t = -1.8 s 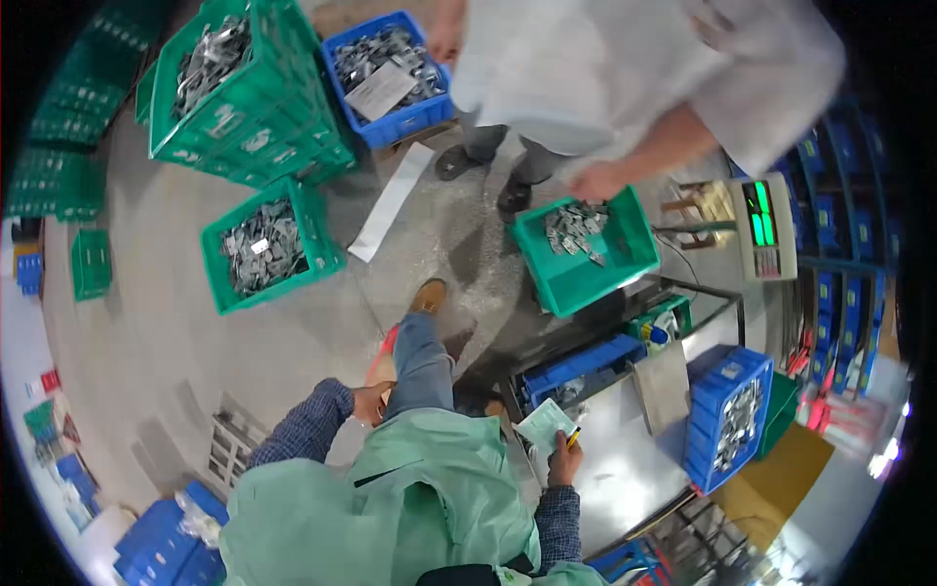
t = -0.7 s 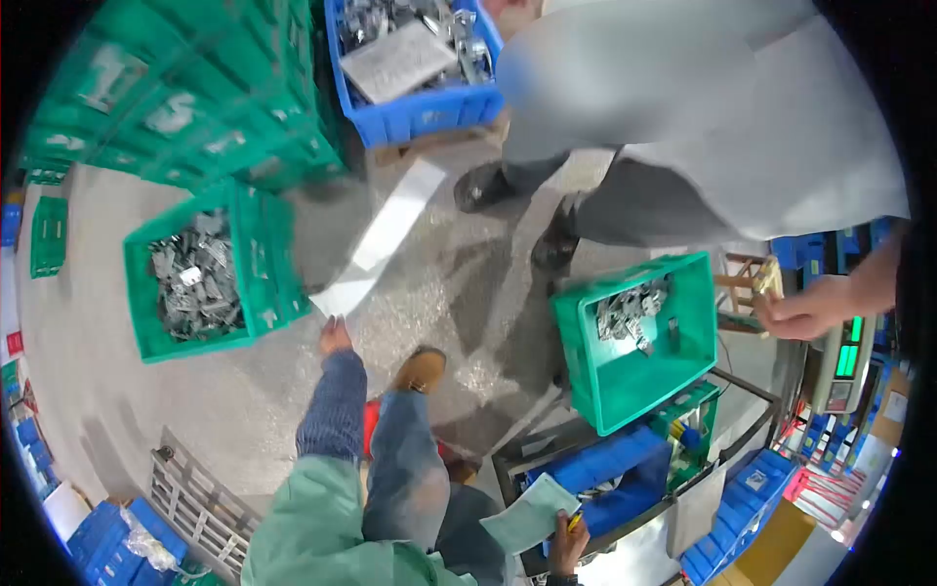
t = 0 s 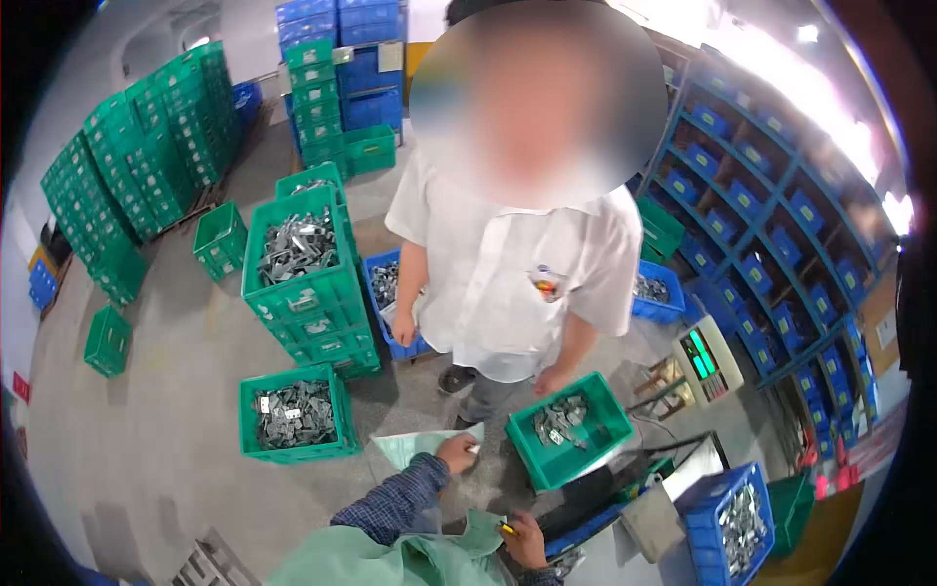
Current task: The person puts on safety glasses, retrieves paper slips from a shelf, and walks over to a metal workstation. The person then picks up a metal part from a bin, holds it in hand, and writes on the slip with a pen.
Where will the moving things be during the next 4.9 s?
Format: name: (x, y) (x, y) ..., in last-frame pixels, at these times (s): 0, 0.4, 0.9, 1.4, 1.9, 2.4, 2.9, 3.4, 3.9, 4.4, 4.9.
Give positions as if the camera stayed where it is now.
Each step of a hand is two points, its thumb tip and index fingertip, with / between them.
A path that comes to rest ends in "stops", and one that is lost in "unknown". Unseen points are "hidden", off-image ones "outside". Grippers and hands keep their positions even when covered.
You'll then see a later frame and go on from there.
long white-backed strip of paper slips: (427, 445) (576, 521) (565, 513) (596, 555) (646, 532) (649, 539) (634, 530) (582, 541) (566, 566) outside (577, 581)
green printed paper slip: (480, 533) (502, 552) (531, 575) outside outside outside outside outside outside outside outside
yellow pen: (507, 529) (536, 561) (556, 574) outside outside outside outside outside outside outside outside
left hand: (472, 453)/(475, 441) (585, 527)/(590, 517) (622, 565)/(627, 557) (642, 559)/(644, 558) (682, 532)/(684, 533) (684, 528)/(687, 529) (681, 524)/(682, 531) (593, 547)/(600, 544) unknown
right hand: (498, 532)/(505, 527) (528, 564)/(534, 555) (546, 571)/(555, 564) outside outside (604, 583)/(603, 581) (597, 585)/(603, 579) outside unknown

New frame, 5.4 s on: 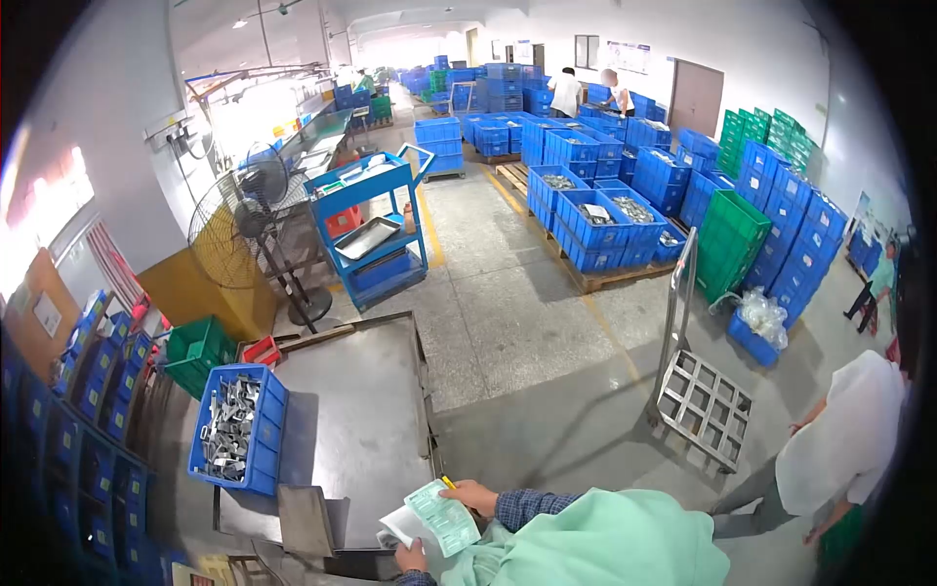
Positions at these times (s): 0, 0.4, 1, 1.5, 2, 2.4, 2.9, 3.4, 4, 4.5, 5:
long white-backed strip of paper slips: (401, 526) (418, 535) (428, 439) (440, 327) (438, 274) (434, 310) (448, 435) (449, 438) (488, 423) (554, 394) (573, 392)
green printed paper slip: (442, 516) (448, 520) (473, 502) (502, 473) (519, 456) (511, 460) (499, 471) (489, 478) (499, 459) (541, 434) (562, 426)
yellow pen: (448, 483) (447, 488) (477, 474) (520, 448) (537, 449) (528, 454) (519, 463) (503, 455) (514, 438) (567, 411) (584, 413)
left hand: (419, 539)/(414, 539) (431, 528)/(423, 523) (438, 505)/(414, 497) (426, 296)/(410, 290) (430, 231)/(413, 230) (424, 280)/(406, 279) (432, 403)/(427, 402) (430, 429)/(428, 427) (472, 421)/(468, 420) (410, 158)/(384, 123) (432, 300)/(422, 275)
right hand: (438, 494)/(438, 499) (440, 500)/(435, 499) (470, 485)/(468, 486) (508, 455)/(506, 453) (524, 454)/(523, 452) (516, 462)/(516, 460) (508, 470)/(510, 464) (492, 463)/(495, 460) (503, 445)/(507, 445) (554, 418)/(557, 422) (572, 418)/(575, 423)

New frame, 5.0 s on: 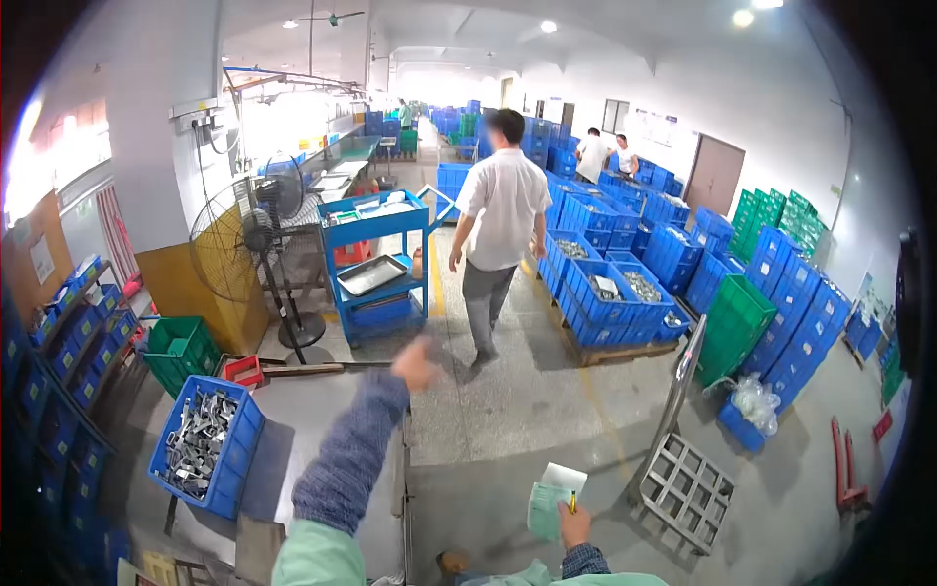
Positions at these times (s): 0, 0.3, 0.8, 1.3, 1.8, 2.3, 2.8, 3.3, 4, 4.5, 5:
long white-backed strip of paper slips: (564, 479) (518, 486) (476, 498) (463, 524) (452, 536) (431, 556) (425, 570) (432, 571) (444, 573) (458, 570) (444, 560)
green printed paper slip: (548, 511) (504, 516) (473, 529) (480, 554) (472, 559) (488, 546) (480, 546) (475, 546) (476, 542) (485, 524) (487, 515)
yellow pen: (572, 501) (532, 507) (498, 515) (492, 529) (486, 539) (508, 519) (498, 517) (490, 517) (488, 515) (500, 498) (502, 499)
left hand: (436, 372)/(429, 343) (457, 523)/(463, 533) (443, 522)/(459, 529) (434, 523)/(460, 530) (448, 539)/(448, 540) (426, 554)/(422, 558) (420, 568)/(413, 573) (428, 570)/(423, 575) (439, 566)/(435, 569) (449, 570)/(447, 573) (435, 564)/(436, 566)
right hand: (560, 505)/(561, 510) (519, 508)/(519, 516) (485, 520)/(483, 526) (476, 540)/(477, 546) (472, 549)/(474, 556) (492, 527)/(491, 533) (483, 526)/(483, 531) (476, 527)/(478, 531) (474, 521)/(476, 527) (487, 506)/(488, 511) (492, 503)/(496, 510)

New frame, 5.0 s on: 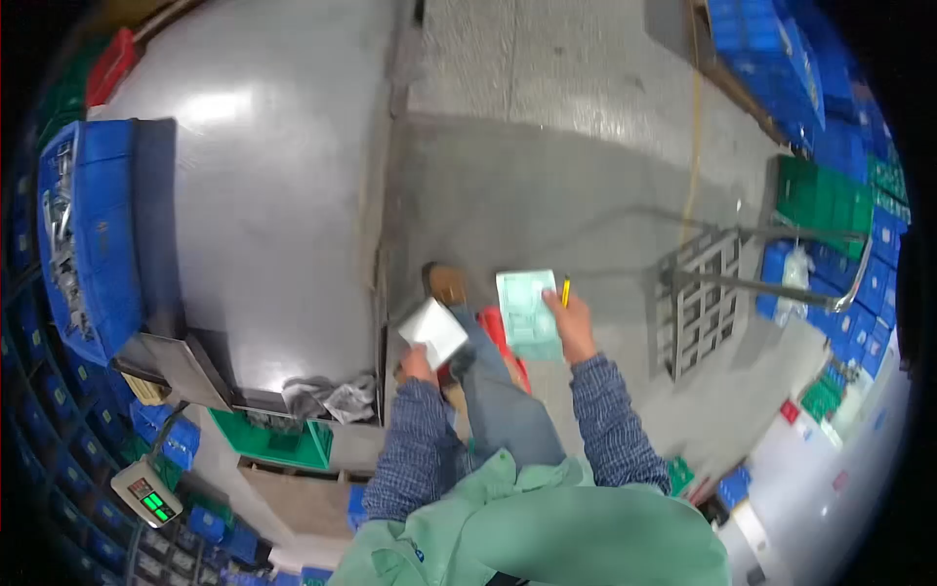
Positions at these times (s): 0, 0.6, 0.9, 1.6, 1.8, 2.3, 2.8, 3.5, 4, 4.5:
long white-backed strip of paper slips: (433, 333) (369, 283) (359, 276) (457, 255) (369, 215) (289, 125) (271, 59) (260, 49) (283, 84) (289, 57)
green printed paper slip: (529, 314) (547, 345) (540, 363) (546, 324) (569, 333) (594, 263) (545, 30) outside (263, 4) outside
yellow pen: (565, 292) (567, 340) (558, 354) (567, 315) (590, 315) (622, 241) outside outside outside outside
wooden stick: (168, 15) (168, 15) (168, 15) (168, 15) (168, 15) (168, 15) (168, 15) outside (194, 7) outside
left hand: (420, 344)/(421, 337) (362, 295)/(364, 291) (358, 286)/(359, 285) (435, 265)/(432, 265) (349, 232)/(351, 234) (276, 142)/(281, 154) (258, 75)/(270, 89) (255, 63)/(258, 75) (298, 94)/(289, 108) (301, 69)/(296, 78)
right hand: (545, 296)/(546, 306) (555, 339)/(559, 351) (548, 352)/(552, 363) (556, 317)/(562, 324) (576, 319)/(581, 323) (605, 245)/(610, 261) outside/(553, 15) outside outside outside

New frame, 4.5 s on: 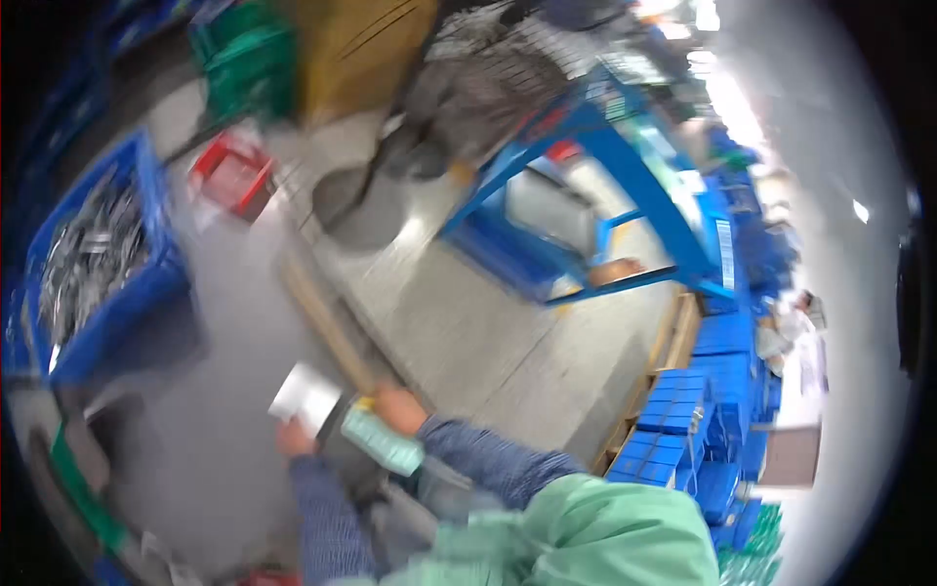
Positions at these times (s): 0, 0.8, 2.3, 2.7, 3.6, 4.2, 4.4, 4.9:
long white-backed strip of paper slips: (305, 398) (357, 395) (355, 405) stops
green printed paper slip: (381, 439) (418, 457) outside (227, 584) (193, 541) (193, 549) (191, 544) (186, 545)
yellow pen: (365, 403) (405, 425) outside (213, 582) (183, 535) (192, 540) (191, 549) (182, 553)
wooden stick: (325, 322) (341, 358) (359, 374) stops
left hand: (304, 418)/(296, 416) (341, 412)/(339, 421) outside outside outside (183, 555)/(173, 540) (187, 555)/(177, 539) (177, 555)/(166, 545)
right hand: (374, 404)/(377, 396) (399, 430)/(398, 421) outside outside (182, 543)/(190, 548) (186, 548)/(190, 537) (188, 549)/(183, 528) (184, 556)/(177, 548)

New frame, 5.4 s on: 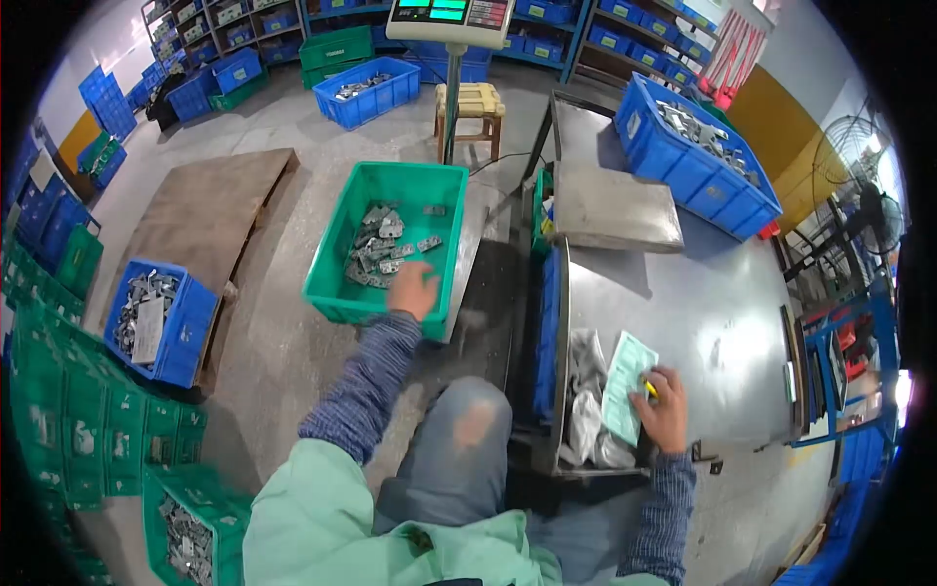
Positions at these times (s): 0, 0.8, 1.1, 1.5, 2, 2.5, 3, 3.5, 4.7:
rectangular metal part: hidden (399, 261) (461, 237) (617, 353) (642, 379) (640, 392) (634, 401) (611, 411) (607, 404)
left hand: (435, 283)/(431, 273) (398, 266)/(389, 255) (456, 252)/(450, 229) (594, 368)/(613, 333) (617, 393)/(644, 362) (618, 405)/(643, 374) (612, 415)/(635, 384) (603, 379)/(638, 393) (606, 412)/(617, 388)

